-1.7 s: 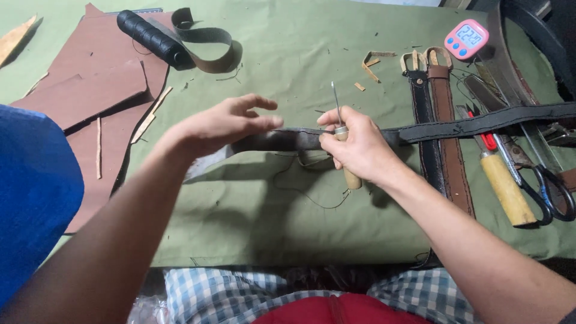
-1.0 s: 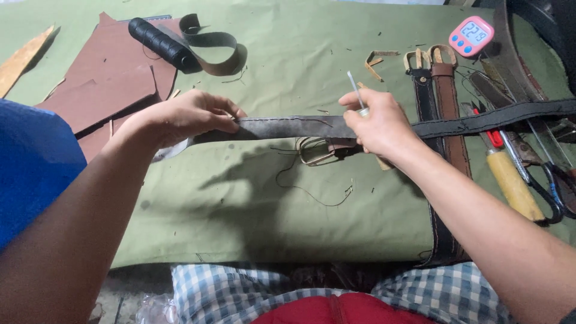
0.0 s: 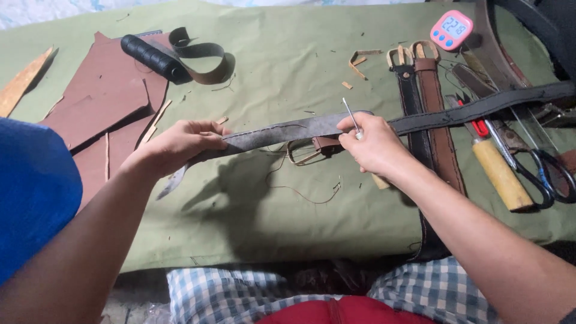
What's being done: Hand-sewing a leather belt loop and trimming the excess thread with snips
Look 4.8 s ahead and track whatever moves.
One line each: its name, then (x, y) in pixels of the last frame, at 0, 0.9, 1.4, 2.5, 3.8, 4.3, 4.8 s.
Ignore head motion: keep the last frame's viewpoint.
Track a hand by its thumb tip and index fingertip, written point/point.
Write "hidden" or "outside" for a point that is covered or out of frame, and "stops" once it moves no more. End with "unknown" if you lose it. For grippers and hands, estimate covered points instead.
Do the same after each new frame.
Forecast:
black leather belt with grey underside and buckle: (292, 131) (294, 133) (305, 118) (302, 105) (300, 122) (304, 117) (303, 124)
awl with wooden handle: (367, 151) (349, 143) (421, 123) (432, 144) (438, 144) stops
left hand: (225, 146)/(227, 139) (249, 151)/(249, 143) (270, 122)/(270, 128) (284, 100)/(284, 101) (290, 125)/(288, 112) (293, 121)/(290, 106) (297, 126)/(294, 110)
right hand: (348, 137)/(341, 131) (334, 140)/(327, 116) (403, 125)/(387, 117) (422, 148)/(411, 130) (311, 119)/(304, 95) (310, 124)/(315, 109) (315, 124)/(314, 120)

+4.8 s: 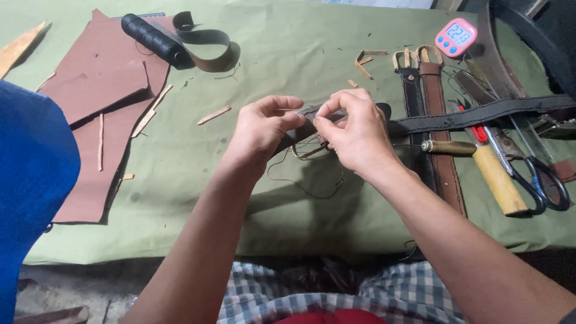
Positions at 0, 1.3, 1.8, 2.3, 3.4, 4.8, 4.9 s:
black leather belt with grey underside and buckle: (308, 121) (300, 94) (294, 97) (294, 100) (297, 102) (306, 97) (305, 98)
left hand: (302, 122)/(298, 105) (294, 91)/(292, 80) (282, 79)/(286, 80) (289, 81)/(291, 93) (282, 93)/(288, 99) (293, 101)/(292, 95) (292, 100)/(291, 93)
right hand: (321, 120)/(319, 116) (310, 90)/(309, 82) (310, 87)/(309, 81) (306, 90)/(306, 81) (312, 84)/(309, 81) (330, 90)/(323, 83) (326, 87)/(320, 68)

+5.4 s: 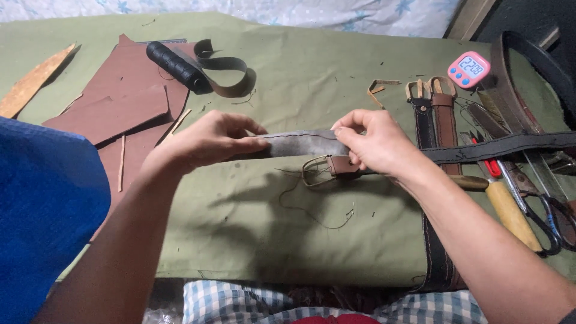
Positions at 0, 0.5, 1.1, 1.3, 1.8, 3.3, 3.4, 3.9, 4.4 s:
black leather belt with grey underside and buckle: (311, 143) (298, 141) (311, 150) (307, 140) (305, 136) (308, 145) (308, 146) (321, 142) (326, 143)
left hand: (264, 147)/(268, 140) (225, 144)/(232, 130) (298, 155)/(299, 143) (293, 145)/(288, 137) (287, 145)/(289, 141) (307, 139)/(306, 142) (308, 137)/(306, 142) (304, 142)/(301, 142) (305, 140)/(305, 146)
right hand: (341, 133)/(335, 134) (325, 145)/(320, 139) (327, 149)/(319, 142) (324, 146)/(320, 135) (327, 140)/(323, 135) (323, 143)/(323, 141) (320, 143)/(324, 143) (354, 159)/(349, 158) (423, 188)/(419, 174)

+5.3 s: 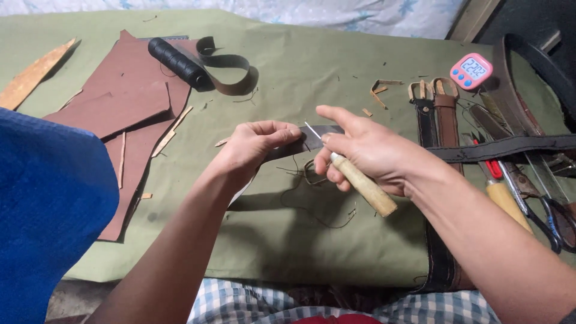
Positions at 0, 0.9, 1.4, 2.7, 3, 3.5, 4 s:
black leather belt with grey underside and buckle: (309, 139) (311, 139) (312, 140) (317, 147) (313, 156) (322, 141) (320, 142)
awl with wooden handle: (353, 176) (353, 179) (353, 183) (339, 195) (346, 192) (341, 185) (344, 182)
left hand: (296, 131)/(300, 134) (307, 135)/(305, 133) (311, 137)/(312, 133) (305, 146)/(304, 144) (317, 154)/(316, 152) (308, 132)/(310, 125) (299, 145)/(309, 151)
right hand: (324, 140)/(320, 109) (325, 149)/(317, 128) (324, 152)/(317, 128) (316, 150)/(313, 143) (322, 153)/(320, 150) (317, 152)/(321, 127) (318, 163)/(318, 131)

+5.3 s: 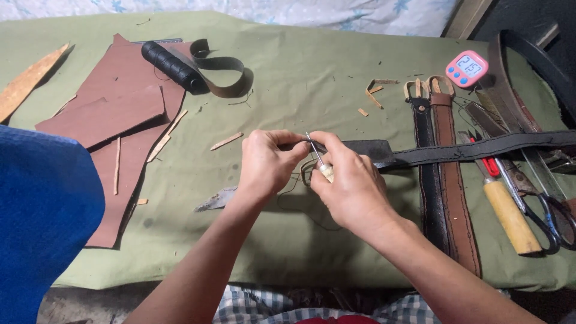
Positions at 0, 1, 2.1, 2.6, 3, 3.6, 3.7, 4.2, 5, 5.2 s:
black leather belt with grey underside and buckle: (315, 147) (310, 148) (318, 137) (321, 138) (316, 136) (310, 135) (310, 134) (310, 133) (315, 137) (316, 136)
awl with wooden handle: (330, 177) (334, 178) (335, 189) (341, 192) (341, 197) (347, 193) (347, 193) (344, 192) (458, 187) (458, 186)
left hand: (307, 149)/(307, 142) (295, 139)/(320, 130) (303, 149)/(307, 140) (298, 148)/(304, 140) (299, 148)/(304, 142) (301, 147)/(306, 135) (304, 147)/(307, 134) (302, 139)/(301, 133) (294, 143)/(301, 140) (294, 143)/(300, 140)
right hand: (320, 175)/(312, 138) (323, 177)/(313, 139) (323, 164)/(312, 143) (326, 169)/(310, 142) (325, 171)/(310, 142) (327, 165)/(314, 138) (327, 165)/(313, 138) (323, 168)/(310, 143) (441, 180)/(431, 163) (436, 184)/(426, 168)

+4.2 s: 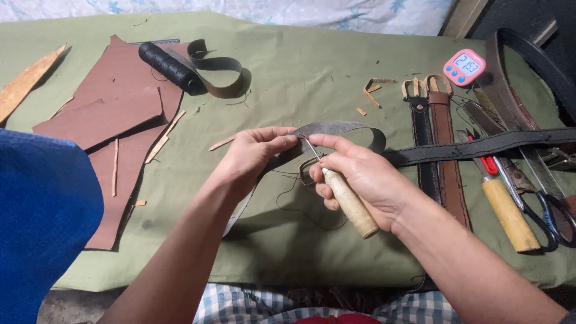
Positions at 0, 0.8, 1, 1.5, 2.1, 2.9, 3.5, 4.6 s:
awl with wooden handle: (343, 193) (456, 186) stops
right hand: (322, 168)/(308, 143) (439, 179)/(429, 162) (435, 183)/(425, 167) (427, 187)/(430, 158) (315, 138)/(315, 133) (319, 141)/(322, 145) (311, 140)/(325, 141) (343, 121)/(347, 115)

